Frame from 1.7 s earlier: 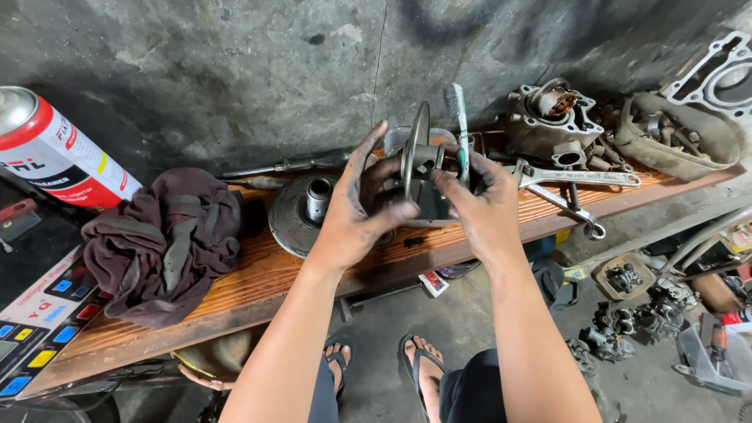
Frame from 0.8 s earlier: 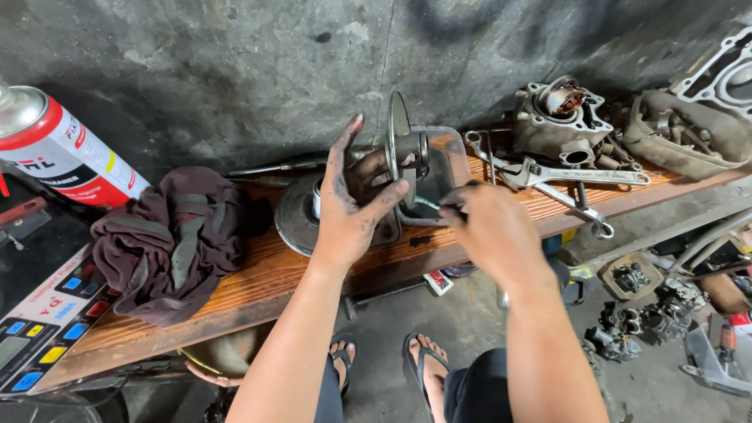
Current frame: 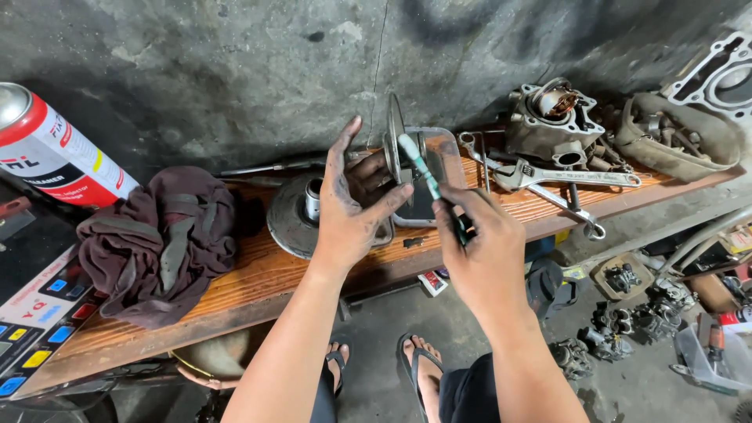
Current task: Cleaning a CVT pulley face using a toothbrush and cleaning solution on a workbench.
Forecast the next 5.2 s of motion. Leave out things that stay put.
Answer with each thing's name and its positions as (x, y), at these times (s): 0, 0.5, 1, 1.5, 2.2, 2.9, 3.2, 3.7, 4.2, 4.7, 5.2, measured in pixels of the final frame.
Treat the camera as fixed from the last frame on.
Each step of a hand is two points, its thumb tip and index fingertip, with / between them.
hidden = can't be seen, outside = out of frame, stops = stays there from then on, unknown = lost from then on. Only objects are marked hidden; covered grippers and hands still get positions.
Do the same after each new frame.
round metal CVT pulley face: (397, 150) (395, 148) (398, 148) (394, 147) (419, 154) (419, 155) (415, 155) (409, 155) (405, 155) (404, 154) (399, 153)
green and white toothbrush: (428, 179) (423, 194) (447, 172) (429, 204) (458, 181) (462, 162) (455, 167) (452, 169) (449, 171) (448, 172) (445, 176)
left hand: (409, 192)/(359, 120) (400, 185)/(351, 123) (397, 188)/(351, 125) (395, 187)/(347, 122) (425, 189)/(376, 115) (431, 199)/(380, 120) (428, 199)/(375, 122) (426, 201)/(367, 118) (428, 200)/(372, 116) (419, 194)/(369, 122) (425, 203)/(369, 116)
right hand: (437, 204)/(436, 194) (430, 213)/(427, 205) (455, 194)/(454, 183) (445, 212)/(439, 206) (474, 189)/(473, 185) (479, 174)/(479, 172) (471, 177)/(471, 174) (468, 179)/(468, 177) (466, 182)/(465, 179) (465, 182)/(467, 179) (459, 186)/(460, 183)

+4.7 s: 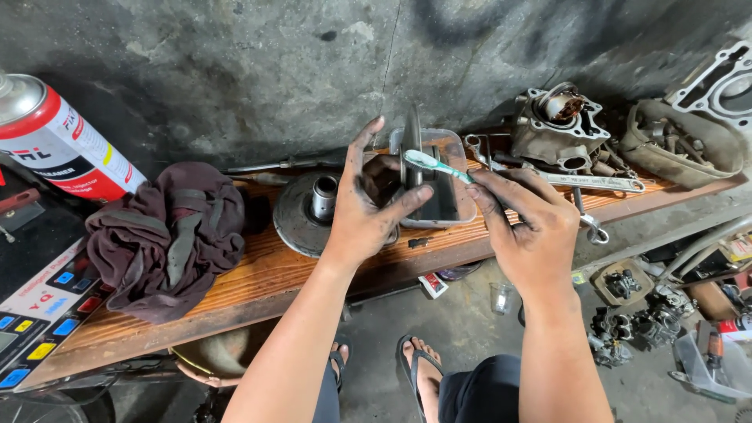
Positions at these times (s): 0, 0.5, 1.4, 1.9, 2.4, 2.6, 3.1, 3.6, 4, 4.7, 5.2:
round metal CVT pulley face: (412, 155) (407, 155) (426, 168) (423, 167) (422, 163) (425, 163) (408, 157) (409, 157) (415, 155) (432, 169) (427, 164)
green and white toothbrush: (456, 174) (453, 178) (475, 148) (484, 134) (477, 136) (493, 129) (469, 160) (449, 192) (493, 172) (490, 145) (489, 138)
left hand: (427, 195)/(378, 122) (433, 205)/(379, 117) (431, 227)/(399, 126) (432, 229)/(405, 136) (436, 231)/(404, 132) (441, 233)/(396, 118) (423, 208)/(370, 111) (428, 207)/(373, 113) (430, 201)/(384, 120) (437, 229)/(407, 134) (436, 225)/(401, 129)
right hand: (473, 184)/(475, 182) (467, 188)/(468, 185) (487, 160)/(489, 157) (496, 145)/(490, 148) (445, 153)/(446, 181) (446, 155)/(454, 180) (493, 162)/(480, 165) (459, 210)/(458, 206) (498, 188)/(512, 175) (497, 153)/(505, 147) (460, 159)/(448, 171)

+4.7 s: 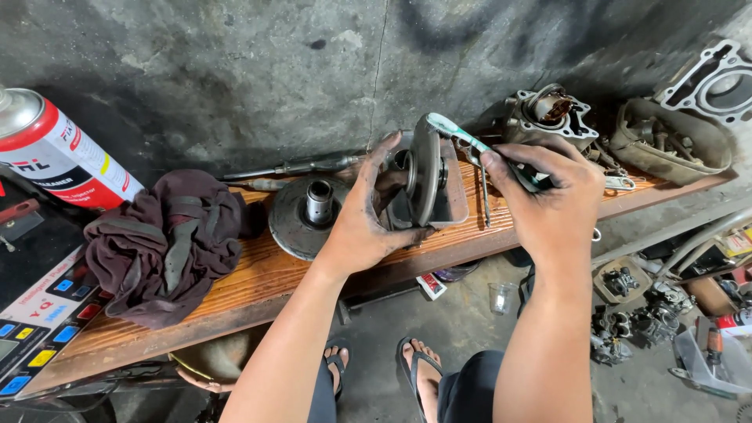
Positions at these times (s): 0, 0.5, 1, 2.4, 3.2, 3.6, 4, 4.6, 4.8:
round metal CVT pulley face: (423, 170) (419, 166) (415, 168) (405, 163) (415, 171) (416, 168) (420, 170) (408, 170) (402, 163)
green and white toothbrush: (479, 146) (479, 139) (493, 138) (476, 160) (470, 150) (478, 130) (453, 137) (452, 138) (455, 183)
left hand: (430, 229)/(398, 137) (429, 225)/(392, 132) (426, 219)/(381, 123) (421, 205)/(374, 125) (425, 222)/(388, 132) (427, 231)/(386, 125) (418, 228)/(389, 128) (422, 224)/(374, 126) (416, 219)/(364, 125)
right hand: (487, 154)/(494, 148) (451, 161)/(440, 173) (437, 177)/(439, 184) (495, 175)/(495, 167) (488, 162)/(486, 152) (495, 141)/(485, 145) (436, 157)/(439, 192) (479, 160)/(463, 160) (462, 196)/(459, 191)

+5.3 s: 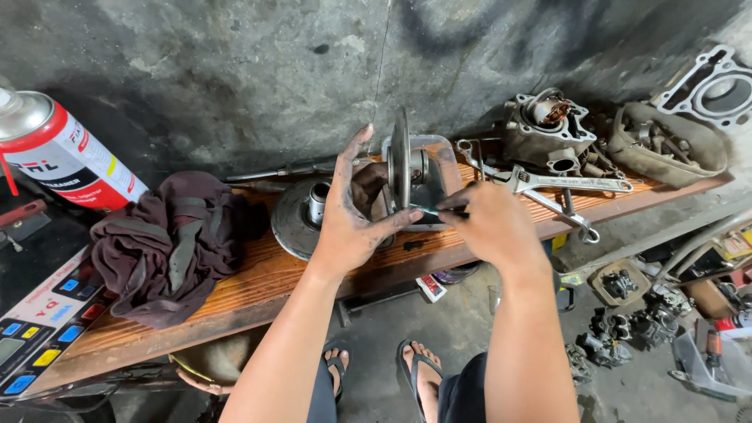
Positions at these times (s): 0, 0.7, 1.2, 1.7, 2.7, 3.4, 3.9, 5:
round metal CVT pulley face: (402, 163) (411, 167) (422, 169) (425, 170) (420, 159) (392, 139) (389, 140) (402, 149)
green and white toothbrush: (432, 211) (473, 186) (480, 143) (480, 127) (489, 124) (440, 212) (475, 166) (410, 163)
left hand: (423, 214)/(372, 128) (424, 212)/(380, 131) (431, 225)/(396, 140) (403, 235)/(411, 141) (375, 161)/(367, 150) (353, 160)/(333, 148) (356, 177)/(345, 149) (364, 179)/(354, 147)
right hand: (442, 221)/(437, 216) (495, 201)/(489, 184) (495, 157)/(490, 141) (466, 156)/(469, 184) (463, 154)/(461, 168) (451, 221)/(449, 215) (485, 189)/(487, 183) (413, 187)/(413, 178)

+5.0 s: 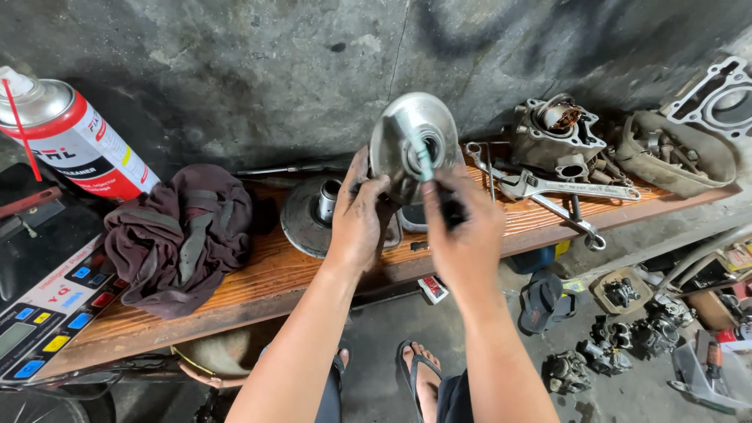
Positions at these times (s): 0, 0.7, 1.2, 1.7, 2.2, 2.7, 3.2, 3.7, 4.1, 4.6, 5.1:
round metal CVT pulley face: (415, 148) (419, 150) (417, 149) (416, 149) (412, 147) (404, 142) (400, 139) (389, 137) (389, 139) (381, 135) (378, 136)
green and white toothbrush: (424, 162) (439, 153) (467, 138) (417, 164) (409, 192) (484, 199) (443, 210) (476, 173) (412, 201) (438, 194) (470, 179)
left hand: (375, 176)/(367, 144) (388, 175)/(372, 145) (385, 182)/(377, 150) (381, 176)/(378, 138) (324, 158)/(379, 131) (380, 163)/(371, 134) (373, 172)/(365, 140) (364, 166)/(354, 132) (357, 154)/(351, 130) (346, 158)/(332, 135) (343, 155)/(321, 131)
right hand: (426, 186)/(427, 177) (442, 177)/(442, 155) (466, 164)/(472, 146) (425, 183)/(420, 163) (419, 206)/(412, 190) (501, 223)/(497, 209) (449, 223)/(452, 214) (487, 190)/(485, 186) (428, 228)/(423, 216) (448, 220)/(452, 210) (477, 193)/(479, 190)

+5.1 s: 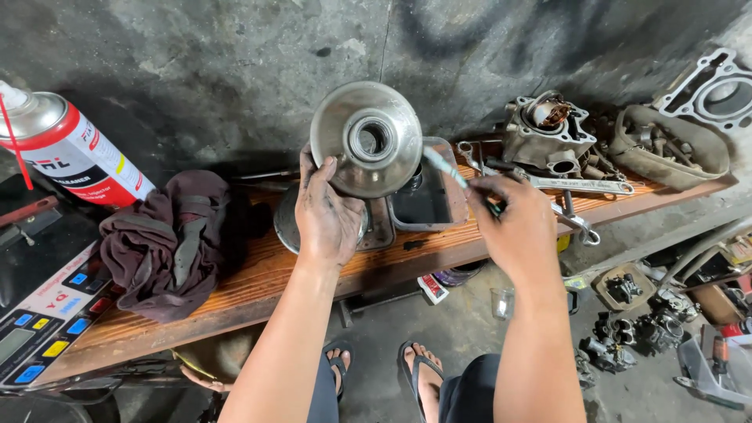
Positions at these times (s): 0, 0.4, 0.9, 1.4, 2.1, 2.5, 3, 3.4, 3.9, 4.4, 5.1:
round metal CVT pulley face: (367, 139) (382, 146) (377, 145) (383, 150) (384, 152) (378, 148) (391, 157) (396, 161) (400, 157) (402, 161) (396, 153)
green and white toothbrush: (458, 179) (436, 200) (434, 193) (447, 172) (429, 208) (464, 173) (443, 163) (428, 157) (425, 156) (442, 150) (432, 165)
left hand: (332, 159)/(310, 136) (366, 164)/(340, 137) (354, 163)/(332, 145) (353, 169)/(328, 150) (352, 171)/(334, 145) (360, 168)/(339, 139) (370, 179)/(337, 151) (369, 184)/(333, 162) (380, 175)/(339, 152) (351, 156)/(356, 138) (332, 159)/(335, 127)
right hand: (465, 192)/(468, 189) (443, 214)/(445, 209) (447, 208)/(444, 200) (452, 184)/(455, 176) (443, 218)/(440, 214) (467, 199)/(470, 197) (442, 186)/(442, 185) (425, 182)/(429, 175) (425, 175)/(426, 167) (448, 167)/(448, 161) (436, 181)/(438, 175)

